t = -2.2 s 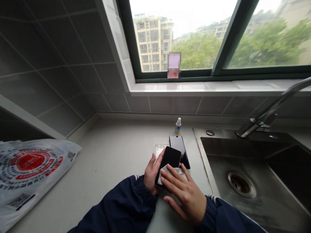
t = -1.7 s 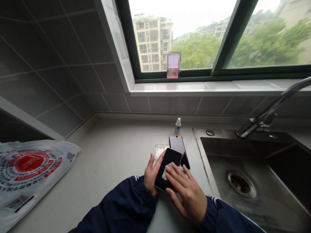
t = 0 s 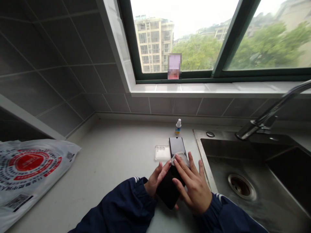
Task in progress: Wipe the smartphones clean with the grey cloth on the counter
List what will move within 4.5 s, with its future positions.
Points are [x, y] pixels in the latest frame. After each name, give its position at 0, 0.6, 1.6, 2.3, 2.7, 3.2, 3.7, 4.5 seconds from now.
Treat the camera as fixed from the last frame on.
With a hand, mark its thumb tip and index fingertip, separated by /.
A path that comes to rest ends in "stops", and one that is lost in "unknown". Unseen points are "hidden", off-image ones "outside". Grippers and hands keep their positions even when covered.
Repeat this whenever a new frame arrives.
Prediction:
white-edged smartphone: [171, 184] [171, 177] [171, 182] [170, 175] [166, 168] [165, 167] [167, 168] [158, 158]
grey cloth: [179, 160] [170, 169] [178, 166] [178, 165] [171, 177] [169, 183] [164, 185] [169, 180]
left hand: [162, 161]/[178, 158] [159, 157]/[175, 156] [160, 159]/[175, 155] [157, 157]/[172, 153] [153, 154]/[166, 150] [153, 154]/[167, 150] [150, 156]/[163, 150] [150, 152]/[152, 143]
right hand: [177, 178]/[175, 160] [171, 192]/[163, 176] [174, 182]/[170, 164] [175, 180]/[170, 163] [172, 190]/[164, 178] [169, 200]/[161, 189] [163, 208]/[154, 188] [177, 186]/[169, 183]

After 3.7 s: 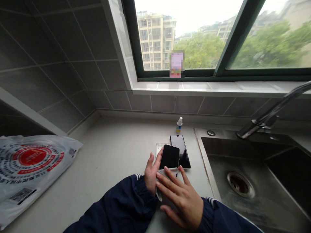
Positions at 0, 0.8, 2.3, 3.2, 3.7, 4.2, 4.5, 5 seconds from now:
white-edged smartphone: [168, 165] [160, 155] [164, 153] stops
grey cloth: [166, 181] [171, 176] [195, 162] [190, 161] [191, 161] [192, 160] [195, 162] [195, 163]
left hand: [152, 153]/[164, 148] [152, 149]/[154, 140] [156, 158]/[155, 146] [172, 171]/[158, 141] [169, 167]/[158, 140] [170, 167]/[159, 141] [170, 167]/[158, 140] [167, 162]/[158, 141]
right hand: [164, 203]/[156, 184] [178, 182]/[170, 179] [191, 158]/[192, 161] [184, 161]/[190, 151] [185, 161]/[190, 150] [184, 160]/[189, 149] [187, 158]/[190, 149] [187, 159]/[189, 149]

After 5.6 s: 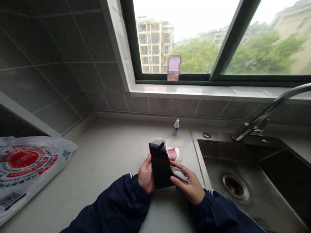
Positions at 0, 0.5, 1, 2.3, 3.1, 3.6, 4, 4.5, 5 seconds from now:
large black smartphone: [161, 165] [161, 167] [164, 175] [165, 185] [165, 182] [165, 181] [165, 181] stops
grey cloth: [179, 174] [184, 169] [187, 162] [169, 169] stops
left hand: [151, 153]/[171, 156] [152, 153]/[172, 160] [155, 157]/[179, 170] [164, 160]/[177, 159] [163, 162]/[177, 163] [164, 162]/[177, 164] [165, 162]/[179, 165] [163, 162]/[178, 164] [159, 159]/[176, 161]
right hand: [171, 177]/[169, 162] [182, 164]/[179, 155] [190, 156]/[188, 151] [170, 183]/[166, 164] [174, 176]/[169, 161] [174, 175]/[168, 161] [173, 174]/[169, 160] [174, 174]/[169, 161] [175, 176]/[167, 165]

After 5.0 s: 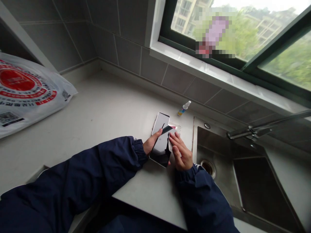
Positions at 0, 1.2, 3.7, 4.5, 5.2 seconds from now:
right hand: [175, 147]/[170, 137] [170, 151]/[166, 139] [170, 149]/[168, 137] [167, 151]/[166, 138] [169, 150]/[168, 138]

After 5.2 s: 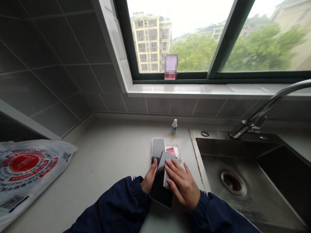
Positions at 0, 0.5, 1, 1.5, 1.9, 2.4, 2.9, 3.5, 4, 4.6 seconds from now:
grey cloth: [169, 172] [167, 177] [165, 180] [163, 185] [168, 172] [169, 171] [167, 175] [171, 169] [169, 171] [169, 169]
left hand: [159, 158]/[174, 160] [159, 159]/[175, 164] [159, 159]/[175, 165] [159, 160]/[174, 169] [160, 159]/[174, 163] [159, 158]/[173, 162] [160, 159]/[174, 165] [160, 159]/[174, 161] [160, 159]/[175, 164] [159, 159]/[174, 161]
right hand: [171, 180]/[164, 167] [168, 189]/[160, 173] [165, 193]/[158, 175] [164, 198]/[156, 179] [169, 184]/[163, 169] [171, 181]/[164, 168] [169, 184]/[162, 171] [172, 177]/[167, 164] [170, 180]/[164, 166] [172, 178]/[165, 165]

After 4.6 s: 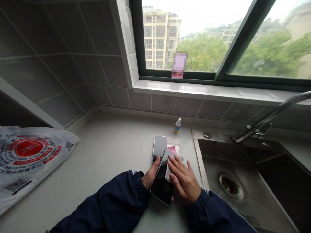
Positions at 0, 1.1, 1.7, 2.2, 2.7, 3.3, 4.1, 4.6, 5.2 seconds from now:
large black smartphone: [164, 177] [164, 176] [164, 176] [166, 179] [165, 175] [158, 163] [164, 173] [158, 163] [161, 168]
grey cloth: [171, 166] [172, 168] [171, 168] [170, 171] [163, 183] [171, 181] [175, 161] [166, 180] [158, 189]
left hand: [162, 156]/[176, 159] [161, 156]/[177, 160] [161, 155]/[176, 158] [158, 155]/[177, 162] [155, 153]/[174, 164] [151, 151]/[170, 159] [156, 155]/[179, 171] [150, 150]/[172, 157] [149, 153]/[169, 163]
right hand: [173, 176]/[167, 162] [174, 172]/[168, 162] [168, 182]/[165, 164] [168, 181]/[163, 165] [157, 206]/[154, 176] [171, 188]/[163, 181] [175, 171]/[174, 155] [167, 204]/[159, 189] [154, 214]/[150, 185]

